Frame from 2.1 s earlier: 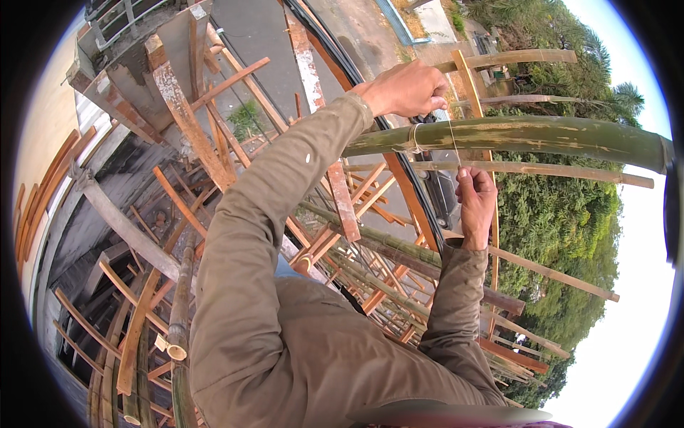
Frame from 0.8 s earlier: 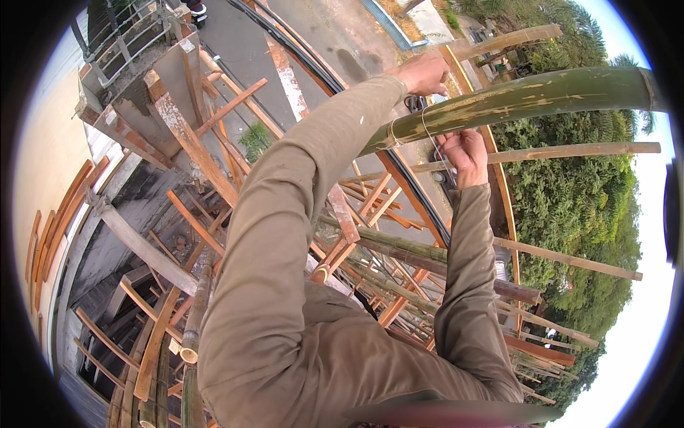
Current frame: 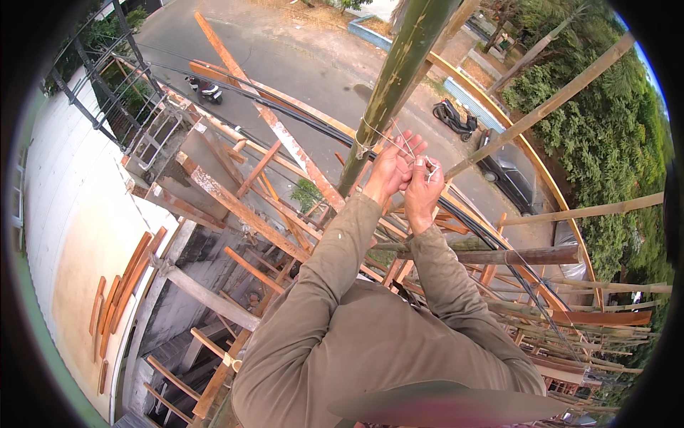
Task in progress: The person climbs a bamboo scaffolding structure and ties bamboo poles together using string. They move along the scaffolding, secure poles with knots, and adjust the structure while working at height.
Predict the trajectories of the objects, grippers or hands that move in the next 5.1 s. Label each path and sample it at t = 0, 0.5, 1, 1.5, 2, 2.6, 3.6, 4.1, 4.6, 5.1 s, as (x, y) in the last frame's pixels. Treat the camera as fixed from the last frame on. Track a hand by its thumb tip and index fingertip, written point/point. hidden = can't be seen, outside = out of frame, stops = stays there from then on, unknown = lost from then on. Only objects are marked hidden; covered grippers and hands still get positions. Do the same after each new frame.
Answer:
thin white string: (400, 143) (396, 152) (392, 142) (387, 138) (383, 135) (369, 143) (354, 136) (365, 140) (369, 135) (366, 133)
left hand: (398, 137)/(409, 136) (393, 141)/(392, 150) (386, 147)/(382, 155) (375, 142)/(378, 157) (372, 150)/(375, 163) (352, 170)/(352, 186) (325, 161)/(327, 159) (342, 172)/(340, 190) (365, 132)/(364, 138) (361, 134)/(355, 142)
right hand: (420, 159)/(417, 159) (396, 173)/(397, 167) (421, 165)/(425, 160) (415, 157)/(417, 155) (407, 147)/(408, 145) (384, 138)/(385, 135) (344, 144)/(346, 139) (354, 148)/(354, 147) (354, 144)/(353, 146) (344, 149)/(345, 150)

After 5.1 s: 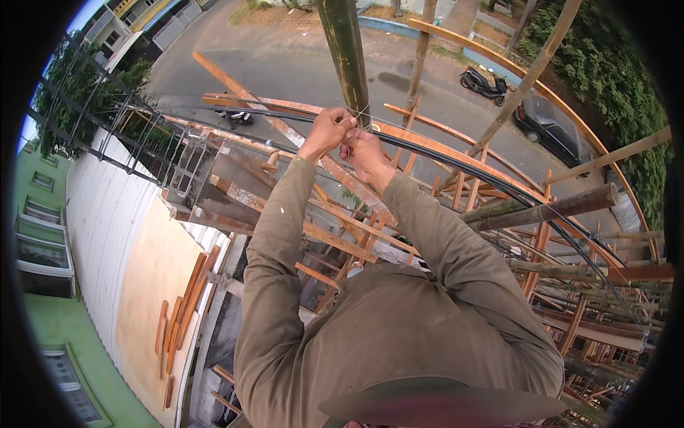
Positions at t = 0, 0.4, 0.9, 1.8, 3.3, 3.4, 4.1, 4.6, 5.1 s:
thin white string: (358, 117) (357, 117) (348, 123) (347, 110) (365, 109) (364, 110) (368, 112) (369, 113) (373, 82)
left hand: (353, 119)/(350, 128) (353, 121)/(351, 126) (348, 120)/(344, 127) (313, 79)/(321, 75) (358, 119)/(356, 100) (358, 119)/(356, 101) (361, 115)/(358, 98) stops
right hand: (343, 136)/(343, 137) (336, 145)/(334, 145) (351, 145)/(351, 142) (333, 86)/(330, 88) (386, 91)/(380, 89) (389, 91)/(382, 89) (384, 113)/(384, 111) (381, 112)/(381, 111) (395, 65)/(392, 65)

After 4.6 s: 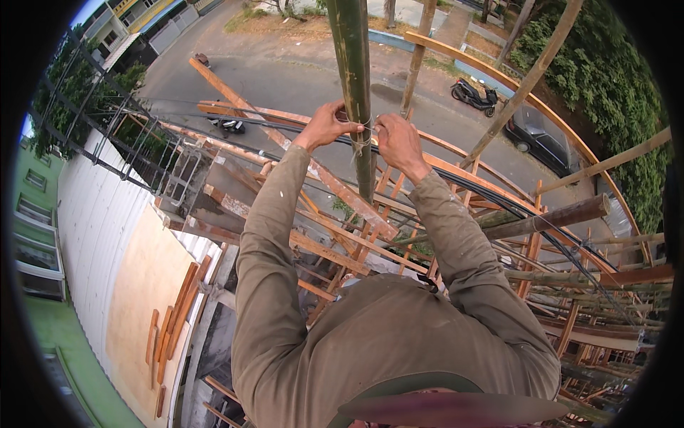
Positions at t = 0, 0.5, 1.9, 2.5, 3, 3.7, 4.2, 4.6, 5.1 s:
thin white string: (369, 127) (372, 96) (353, 138) (360, 160) (366, 125) (366, 132) stops
left hand: (361, 129)/(358, 112) (364, 129)/(359, 110) (325, 147)/(336, 149) (334, 171)/(341, 169) (353, 130)/(363, 130) (357, 130)/(359, 129) (361, 128)/(359, 125) (364, 130)/(363, 129) (368, 133)/(368, 137)
right hand: (381, 127)/(381, 126) (394, 80)/(391, 80) (368, 139)/(368, 139) (369, 141)/(363, 145) (371, 149)/(372, 151) (373, 158)/(374, 157) (381, 145)/(375, 148) (376, 136)/(371, 137) (372, 130)/(366, 132)

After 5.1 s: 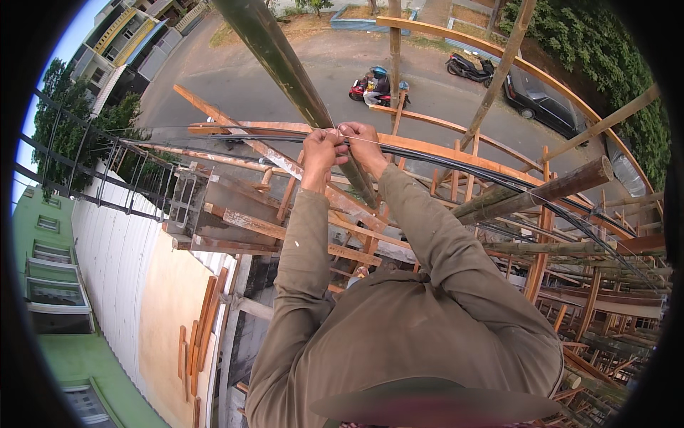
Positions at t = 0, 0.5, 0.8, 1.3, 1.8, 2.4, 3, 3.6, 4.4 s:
thin white string: (337, 132) (344, 144) (329, 130) (330, 129) (340, 124) (342, 138) (344, 141) (335, 144) (337, 138)
left hand: (336, 131)/(338, 135) (340, 131)/(333, 130) (340, 129)/(321, 129) (341, 128)/(324, 128) (343, 125)/(335, 123) (340, 125)/(341, 122) (338, 131)/(339, 129) (328, 142)/(330, 140) (335, 150)/(337, 150)
right hand: (342, 126)/(338, 130) (357, 171)/(361, 166) (343, 122)/(337, 117) (342, 126)/(340, 123) (346, 122)/(355, 126) (378, 142)/(382, 138) (392, 144)/(394, 144) (383, 137)/(385, 136) (372, 131)/(375, 130)

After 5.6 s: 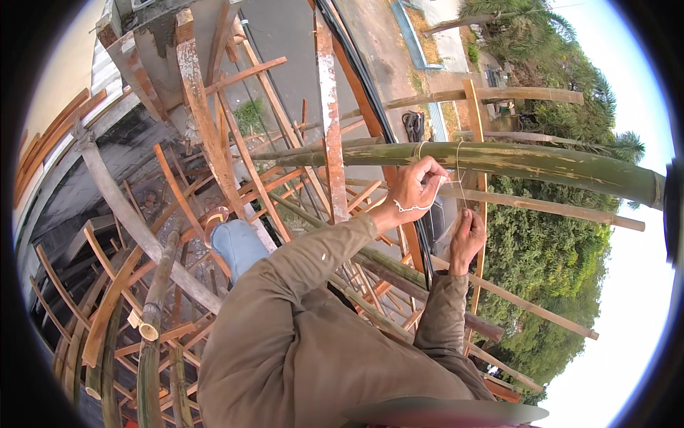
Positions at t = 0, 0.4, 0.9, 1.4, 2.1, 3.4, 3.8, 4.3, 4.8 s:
thin white string: (458, 180) (459, 173) (461, 170) (460, 168) (456, 165) (410, 129) (382, 143) (439, 149) (431, 155)
left hand: (441, 176)/(440, 176) (439, 164)/(439, 165) (452, 157)/(449, 155) (451, 150)/(449, 149) (439, 140)/(436, 145) (413, 124)/(408, 123) (352, 142)/(348, 133) (438, 141)/(430, 146) (428, 138)/(424, 138)
right hand: (468, 211)/(466, 211) (468, 210)/(464, 210) (469, 212)/(465, 212) (472, 213)/(468, 213) (463, 210)/(460, 210) (423, 137)/(416, 123) (417, 134)/(404, 131) (426, 151)/(417, 146) (427, 179)/(424, 175)

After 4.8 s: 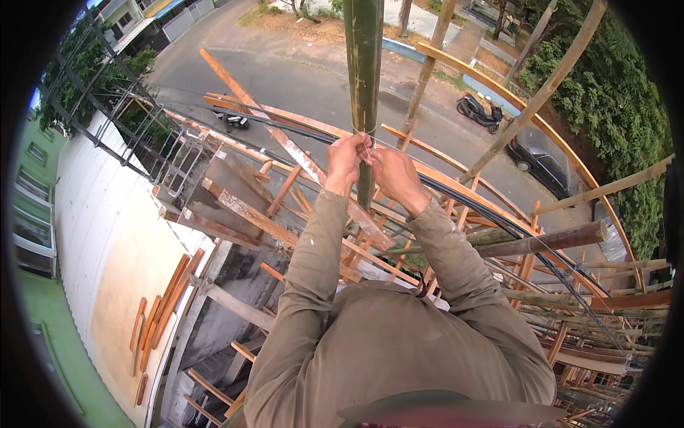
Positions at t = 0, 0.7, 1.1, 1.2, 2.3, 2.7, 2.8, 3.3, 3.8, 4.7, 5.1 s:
right hand: (371, 161)/(372, 159) (413, 129)/(412, 128) (405, 155)/(407, 155) (399, 166)/(401, 166) (365, 146)/(366, 145) (381, 136)/(382, 136) (381, 135)/(381, 134) (384, 134)/(377, 132) (376, 134)/(373, 134) (370, 137)/(375, 138) (367, 135)/(378, 132)

